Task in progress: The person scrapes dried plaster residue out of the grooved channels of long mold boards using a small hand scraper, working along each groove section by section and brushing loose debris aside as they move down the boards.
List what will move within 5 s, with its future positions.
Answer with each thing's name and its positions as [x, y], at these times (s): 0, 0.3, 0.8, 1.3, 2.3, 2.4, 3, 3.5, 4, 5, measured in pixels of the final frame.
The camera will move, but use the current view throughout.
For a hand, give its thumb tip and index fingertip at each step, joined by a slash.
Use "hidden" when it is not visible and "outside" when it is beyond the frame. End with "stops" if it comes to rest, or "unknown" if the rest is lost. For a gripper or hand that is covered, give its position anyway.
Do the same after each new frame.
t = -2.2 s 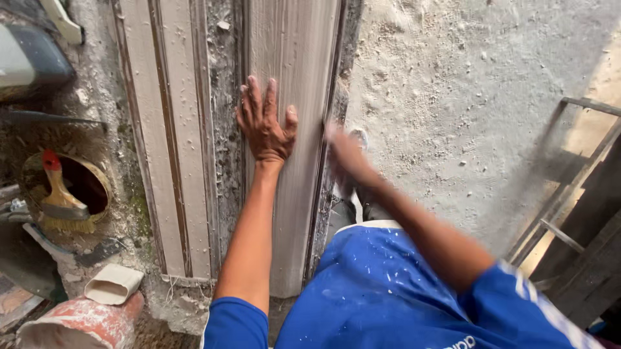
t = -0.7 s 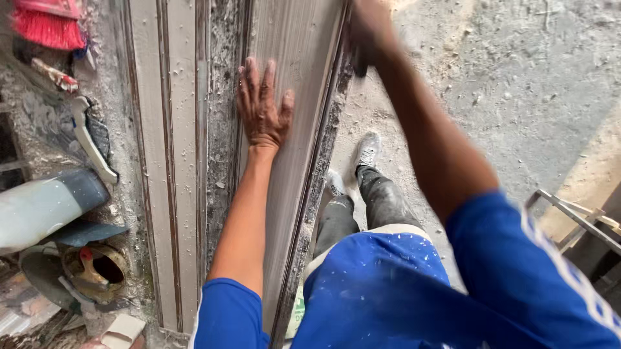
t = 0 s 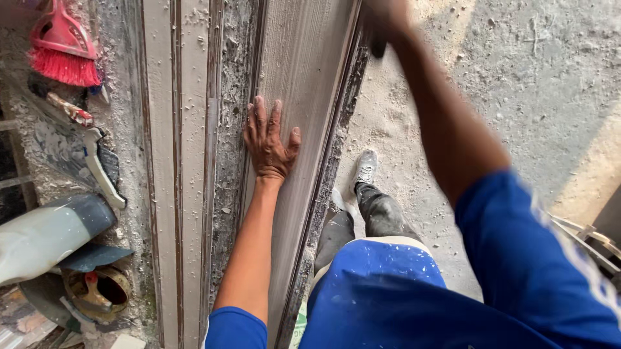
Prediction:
small dark-handled hand scraper: [377, 37] [363, 62] outside [349, 116] outside outside outside outside outside outside
left hand: [296, 126]/[276, 96] [298, 119]/[275, 91] [324, 40]/outside [319, 56]/[293, 18] [316, 78]/[292, 40] [315, 81]/[292, 44] outside outside outside outside
right hand: [348, 27]/[359, 24] [346, 15]/[353, 26] outside [352, 67]/[344, 80] outside outside outside outside outside outside

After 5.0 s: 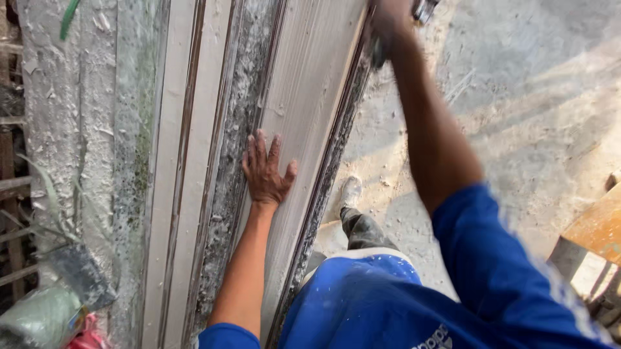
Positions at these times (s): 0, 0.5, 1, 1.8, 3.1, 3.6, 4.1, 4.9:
small dark-handled hand scraper: [377, 47] [364, 57] [380, 40] outside [300, 167] [324, 9] [266, 207] outside
left hand: [295, 161]/[277, 134] [293, 161]/[275, 134] [296, 160]/[277, 132] [298, 149]/[279, 122] [310, 184]/[295, 194] [300, 167]/[290, 178] [272, 243]/[268, 252] outside
right hand: [359, 27]/[349, 46] [366, 8]/[353, 34] [391, 1]/[370, 10] outside [304, 165]/[296, 169] [329, 23]/[307, 24] [267, 224]/[256, 214] outside

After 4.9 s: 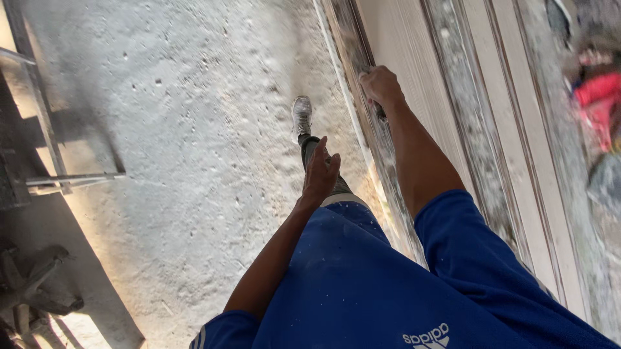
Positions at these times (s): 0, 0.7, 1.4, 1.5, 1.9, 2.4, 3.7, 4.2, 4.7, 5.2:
small dark-handled hand scraper: [375, 97] outside [357, 100] [368, 140] [407, 264] outside outside outside outside outside
left hand: [339, 156]/[324, 136] [273, 8]/[256, 3] [309, 132]/[295, 113] [319, 163]/[306, 142] [369, 250]/[357, 224] outside/[437, 333] outside outside outside outside
right hand: [361, 72]/[364, 82] outside [362, 62]/[362, 62] [376, 107]/[376, 105] [416, 240]/[416, 230] outside outside outside outside outside

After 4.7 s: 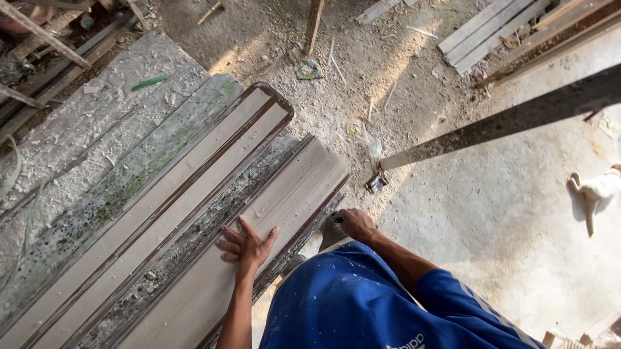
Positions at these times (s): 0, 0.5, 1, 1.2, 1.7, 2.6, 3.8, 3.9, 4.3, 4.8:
small dark-handled hand scraper: [338, 218] [331, 237] [355, 227] [339, 197] [317, 137] [305, 128] [294, 127] [302, 120] [199, 232] [256, 168]
left hand: [278, 229]/[237, 217] [280, 229]/[237, 216] [274, 223]/[238, 217] [262, 217]/[236, 218] [239, 216]/[221, 224] [219, 221]/[206, 231] [210, 249]/[201, 275] [209, 248]/[201, 274] [207, 249]/[201, 273] [209, 243]/[202, 270]
right hand: [343, 224]/[341, 220] [320, 231]/[319, 236] [351, 226]/[348, 227] [338, 201]/[335, 190] [313, 141]/[308, 144] [276, 143]/[294, 140] [275, 155]/[275, 154] [292, 139]/[291, 139] [181, 254]/[196, 243] [255, 170]/[252, 170]

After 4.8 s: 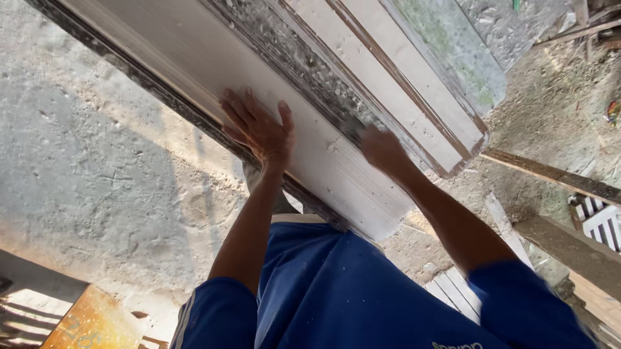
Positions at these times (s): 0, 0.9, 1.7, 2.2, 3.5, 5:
small dark-handled hand scraper: [367, 142] [253, 37] [268, 56] [323, 111] outside outside
left hand: [281, 100]/[243, 87] [181, 15]/[124, 3] [194, 28]/[139, 17] outside outside outside
right hand: [365, 141]/[364, 135] [250, 33]/[245, 18] [218, 23]/[229, 31] [292, 92]/[300, 88] outside outside

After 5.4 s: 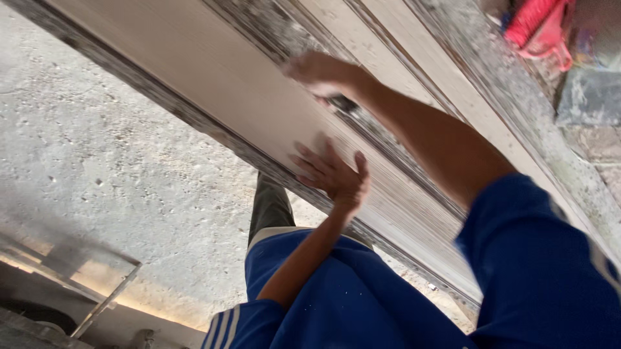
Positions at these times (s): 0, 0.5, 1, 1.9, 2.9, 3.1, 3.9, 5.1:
small dark-handled hand scraper: [332, 97] [433, 192] outside outside outside outside outside outside
left hand: [358, 154]/[323, 141] outside outside [196, 22]/outside outside outside outside outside
right hand: [288, 70]/[291, 78] [406, 175]/[403, 167] outside outside outside outside outside outside

